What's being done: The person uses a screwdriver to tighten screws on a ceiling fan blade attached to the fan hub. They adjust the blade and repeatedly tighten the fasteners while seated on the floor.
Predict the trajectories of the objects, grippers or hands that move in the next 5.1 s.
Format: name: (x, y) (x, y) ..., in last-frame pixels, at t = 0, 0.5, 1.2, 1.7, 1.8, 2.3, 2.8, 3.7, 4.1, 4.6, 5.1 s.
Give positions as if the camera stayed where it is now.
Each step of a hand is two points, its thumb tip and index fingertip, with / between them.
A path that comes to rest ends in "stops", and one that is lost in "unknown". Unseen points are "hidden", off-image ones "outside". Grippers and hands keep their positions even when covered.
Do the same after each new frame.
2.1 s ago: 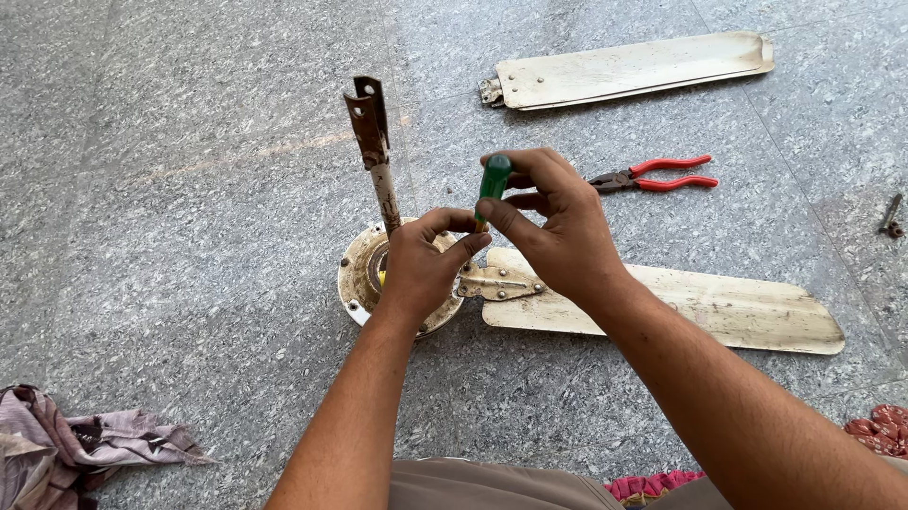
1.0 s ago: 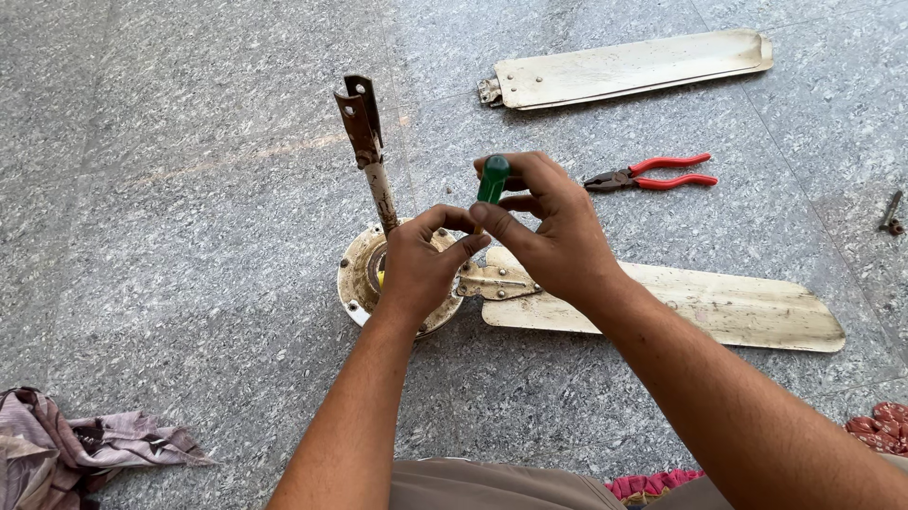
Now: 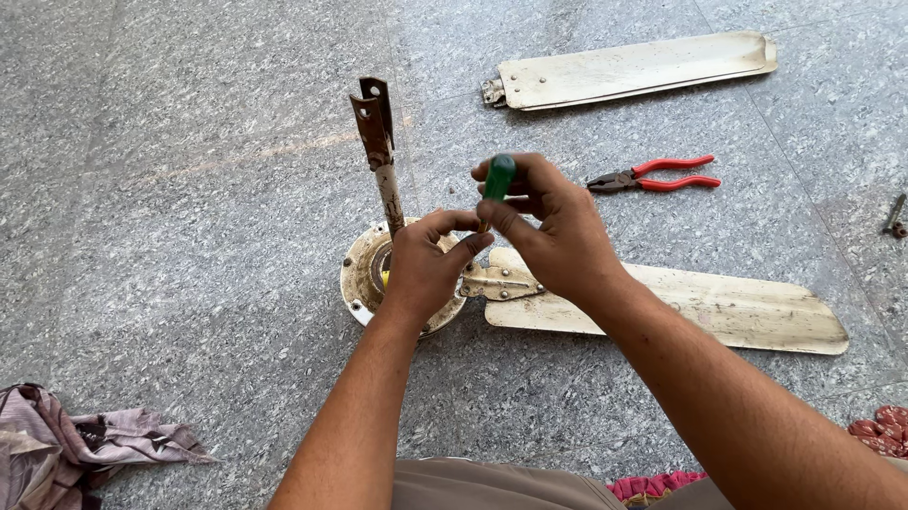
right hand: (485, 211)/(486, 176) (494, 202)/(487, 168) (481, 213)/(482, 188) (499, 195)/(491, 164) (501, 196)/(493, 162) (499, 196)/(489, 163) (499, 199)/(489, 168) (485, 203)/(486, 171) (484, 201)/(483, 171) (493, 196)/(497, 166) (491, 202)/(489, 158)

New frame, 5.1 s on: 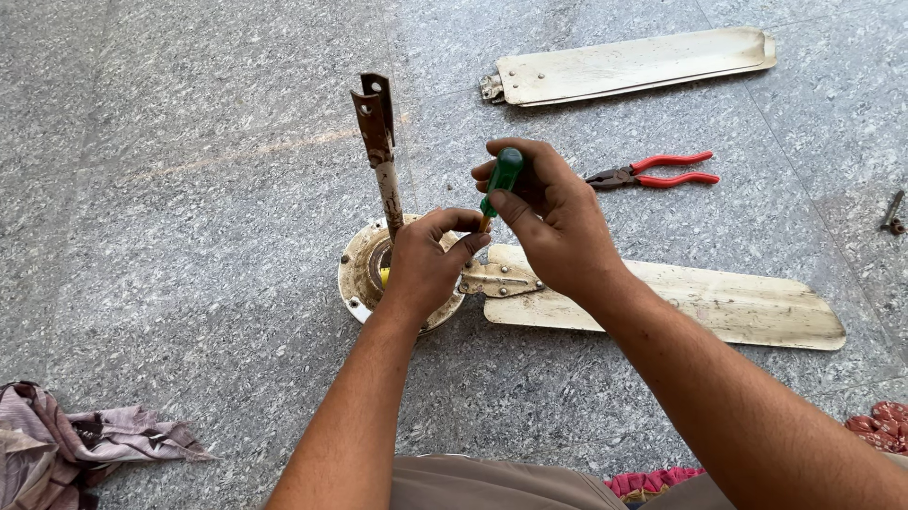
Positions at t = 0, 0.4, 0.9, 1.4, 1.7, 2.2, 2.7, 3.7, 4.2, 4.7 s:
right hand: (491, 199)/(489, 155) (491, 200)/(487, 162) (486, 206)/(480, 170) (483, 210)/(477, 175) (480, 209)/(478, 174) (493, 195)/(494, 163) (492, 196)/(488, 162) (487, 197)/(490, 160) (483, 201)/(484, 165) (484, 199)/(485, 165)

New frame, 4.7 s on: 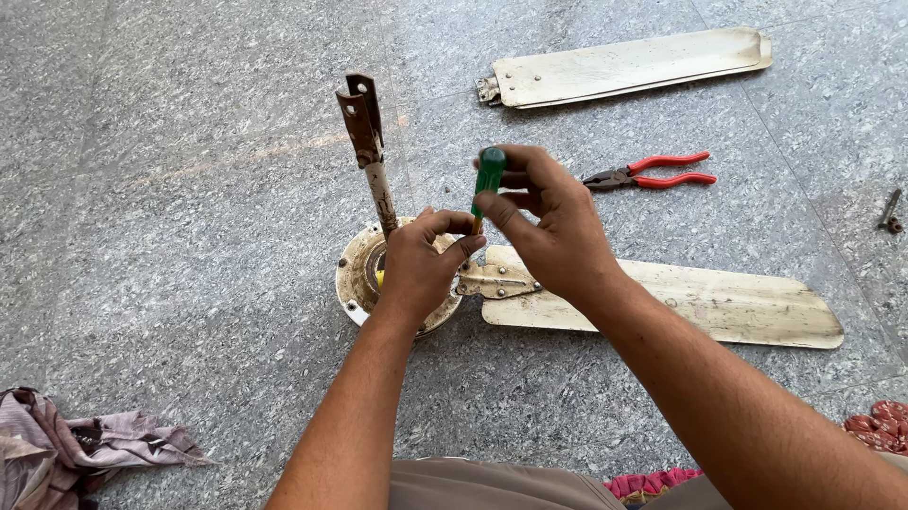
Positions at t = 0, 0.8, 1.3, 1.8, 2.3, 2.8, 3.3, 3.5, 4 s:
right hand: (482, 201)/(483, 167) (490, 196)/(486, 164) (487, 202)/(489, 160) (483, 202)/(483, 166) (490, 200)/(488, 165) (476, 210)/(478, 182) (474, 211)/(476, 184) (479, 208)/(478, 178) (485, 207)/(489, 168)

